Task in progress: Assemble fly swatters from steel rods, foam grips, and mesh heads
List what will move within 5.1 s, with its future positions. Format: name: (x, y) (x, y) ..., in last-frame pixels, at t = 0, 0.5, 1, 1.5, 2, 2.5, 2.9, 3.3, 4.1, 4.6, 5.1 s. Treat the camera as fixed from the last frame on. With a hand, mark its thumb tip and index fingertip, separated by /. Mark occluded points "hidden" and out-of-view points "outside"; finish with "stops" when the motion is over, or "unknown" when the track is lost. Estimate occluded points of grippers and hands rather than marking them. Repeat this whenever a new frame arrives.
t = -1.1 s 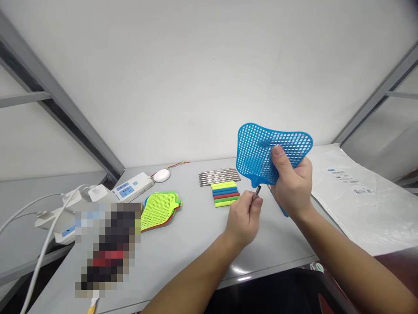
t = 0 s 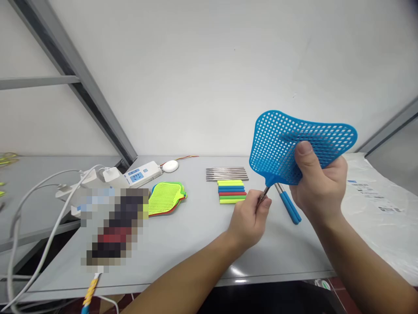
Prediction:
blue mesh swatter head: (295, 147) (292, 147) (298, 146) (302, 148) (304, 148) (304, 146) (293, 148) (290, 152) (232, 136) (217, 164) (170, 166)
telescopic steel rod with blue grip: (261, 199) (262, 197) (260, 197) (262, 200) (269, 197) (265, 195) (261, 198) (262, 198) (268, 185) (266, 196) (251, 203)
left hand: (267, 201)/(266, 206) (265, 201)/(266, 206) (266, 200)/(266, 205) (269, 202)/(271, 201) (266, 203)/(275, 197) (264, 199)/(273, 198) (264, 201)/(270, 201) (262, 201)/(268, 210) (255, 164)/(262, 169) (242, 175)/(250, 176) (194, 172)/(206, 175)
right hand: (299, 143)/(293, 158) (299, 143)/(291, 157) (300, 144)/(294, 160) (306, 149)/(302, 153) (308, 150)/(312, 146) (305, 152)/(304, 152) (290, 151)/(286, 149) (283, 157)/(277, 152) (272, 184)/(263, 184) (272, 203)/(265, 212) (267, 219)/(265, 224)

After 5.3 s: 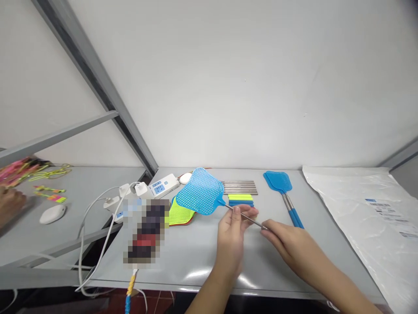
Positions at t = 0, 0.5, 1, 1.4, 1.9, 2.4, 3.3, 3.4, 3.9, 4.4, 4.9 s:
blue mesh swatter head: (201, 192) (181, 184) (157, 170) (138, 172) (134, 163) (115, 162) (127, 147) (133, 145) (140, 139) (141, 135) (123, 172)
telescopic steel rod with blue grip: (261, 226) (266, 221) (260, 214) (249, 212) (244, 205) (241, 206) (219, 194) (220, 194) (217, 192) (226, 195) (220, 207)
left hand: (237, 207)/(249, 209) (233, 201)/(245, 203) (215, 189)/(226, 195) (230, 199)/(242, 206) (219, 190)/(232, 193) (218, 193)/(230, 198) (222, 187)/(230, 194) (220, 185)/(228, 192) (220, 187)/(231, 195) (258, 205)/(270, 207) (171, 189)/(185, 196)
right hand: (265, 231)/(267, 236) (273, 227)/(281, 238) (285, 228)/(292, 239) (277, 225)/(284, 233) (289, 224)/(294, 228) (288, 225)/(289, 228) (295, 223)/(295, 224) (297, 222)/(299, 225) (301, 230)/(301, 230) (288, 234)/(288, 238) (297, 235)/(296, 234)

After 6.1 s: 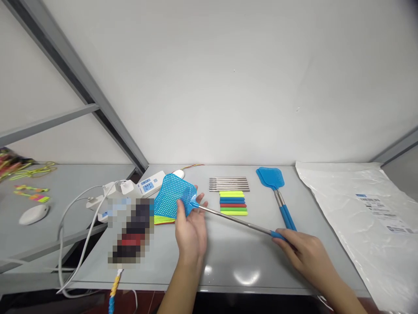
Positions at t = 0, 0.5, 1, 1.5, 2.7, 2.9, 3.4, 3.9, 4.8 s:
blue mesh swatter head: (175, 196) (202, 199) (284, 166) (275, 175) stops
telescopic steel rod with blue grip: (248, 225) (251, 227) (305, 206) (289, 206) (290, 214) stops
neon yellow mesh swatter head: (163, 219) (163, 219) (163, 219) (163, 219) (166, 208) (166, 207) (164, 212) (198, 237) (196, 232)
telescopic steel rod: hidden hidden hidden (231, 173) (223, 178) (224, 173) (227, 172) (240, 206) (241, 222)
left hand: (181, 199)/(188, 189) (215, 205)/(219, 195) (238, 202)/(245, 203) (203, 216)/(207, 215) (182, 216)/(181, 203) (180, 216)/(183, 207) (166, 230)/(172, 224) (216, 247)/(224, 243) (219, 223)/(224, 217)
right hand: (277, 240)/(275, 236) (257, 233)/(262, 242) (308, 216)/(306, 218) (289, 209)/(291, 212) (225, 177)/(227, 180) (226, 176)/(227, 177) (227, 169)/(228, 171) (237, 207)/(240, 207) (239, 224)/(238, 223)

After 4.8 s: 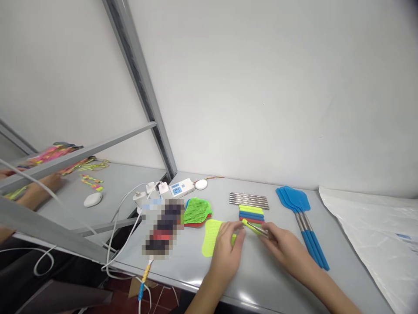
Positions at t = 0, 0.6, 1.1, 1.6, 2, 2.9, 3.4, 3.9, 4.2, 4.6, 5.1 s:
neon yellow mesh swatter head: (216, 237) (216, 237) (216, 237) (216, 237) (216, 237) (216, 237) (216, 237) (215, 236) (238, 250) (295, 195) (292, 199)
telescopic steel rod: (265, 233) (310, 220) (284, 221) (276, 219) (273, 219) (269, 222) (263, 235) (188, 220) (205, 221) (265, 234) (271, 237)
neon yellow foam grip: (255, 228) (274, 247) (266, 247) (264, 247) hidden hidden hidden (201, 256) (213, 264) (224, 270) (239, 278)
left hand: (242, 231)/(247, 227) (279, 249)/(281, 251) (273, 246)/(277, 245) (273, 243)/(278, 232) (271, 240)/(271, 225) (271, 243)/(275, 230) (270, 244)/(277, 247) (194, 230)/(203, 240) (214, 230)/(217, 241) (266, 242)/(272, 257) (272, 246)/(281, 262)
right hand: (261, 235)/(259, 236) (297, 211)/(299, 232) (273, 215)/(276, 234) (266, 214)/(271, 232) (261, 216)/(258, 215) (262, 216)/(267, 234) (267, 233)/(256, 231) (214, 247)/(213, 223) (234, 243)/(240, 236) (306, 191)/(300, 189) (300, 196)/(296, 197)

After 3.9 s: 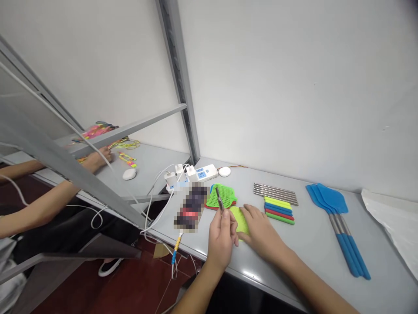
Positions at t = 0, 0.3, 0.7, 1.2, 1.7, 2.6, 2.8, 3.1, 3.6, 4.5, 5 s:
neon yellow mesh swatter head: (240, 221) (265, 238) (344, 192) (340, 196) (328, 197) (314, 191) (317, 191) (309, 182) (314, 175) (314, 188) (311, 193)
telescopic steel rod: (220, 202) (236, 206) (295, 228) (301, 233) (297, 242) (291, 225) (294, 220) (298, 217) (325, 208) (323, 215) (321, 218)
neon yellow foam grip: (232, 237) (243, 247) (254, 254) (269, 264) (286, 276) (279, 256) (276, 262) (299, 255) (339, 230) (333, 233) (336, 246)
left hand: (226, 212)/(234, 222) (245, 215)/(248, 226) (302, 236)/(307, 252) (309, 241)/(318, 258) (298, 239)/(305, 269) (297, 221)/(292, 241) (302, 219)/(295, 239) (308, 219)/(314, 240) (342, 213)/(350, 221) (336, 235)/(347, 228) (329, 239)/(339, 230)
right hand: (238, 231)/(238, 209) (261, 231)/(267, 225) (365, 189)/(354, 186) (358, 194)/(349, 195) (346, 193)/(337, 195) (328, 187)/(321, 187) (331, 188)/(324, 187) (347, 193)/(332, 188) (342, 233)/(329, 231) (341, 233)/(331, 232) (355, 237)/(352, 234)

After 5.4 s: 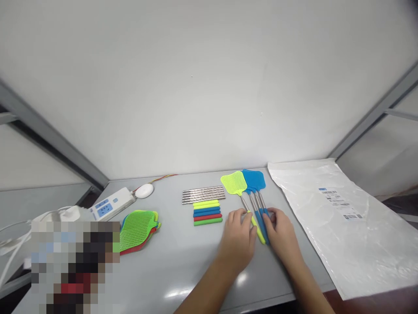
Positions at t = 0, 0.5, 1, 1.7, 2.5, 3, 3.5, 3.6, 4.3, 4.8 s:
green mesh swatter head: (137, 229) (137, 229) (137, 229) (132, 235) (127, 238) (149, 220) (165, 242) (166, 245) (170, 253) (172, 255)
telescopic steel rod: hidden (200, 191) (194, 193) (194, 188) (152, 226) (164, 240) (209, 231) (211, 230) (212, 228) (240, 223)
green foam grip: (208, 222) (208, 222) (208, 222) (208, 222) (208, 222) (208, 222) (208, 222) (208, 222) (202, 223) (213, 230)
left hand: (253, 228)/(255, 215) (186, 217)/(190, 213) (183, 223)/(190, 219) (136, 254)/(139, 239) (133, 257)/(136, 245) (144, 250)/(166, 234) (173, 251)/(156, 238) (173, 254)/(145, 240) (188, 252)/(188, 236) (215, 233)/(220, 231)
right hand: (265, 214)/(267, 210) (229, 208)/(228, 206) (194, 189)/(197, 193) (195, 187)/(197, 189) (146, 229)/(158, 231) (163, 239)/(178, 245) (208, 229)/(209, 230) (211, 229)/(210, 227) (208, 228)/(209, 225) (236, 201)/(229, 208)

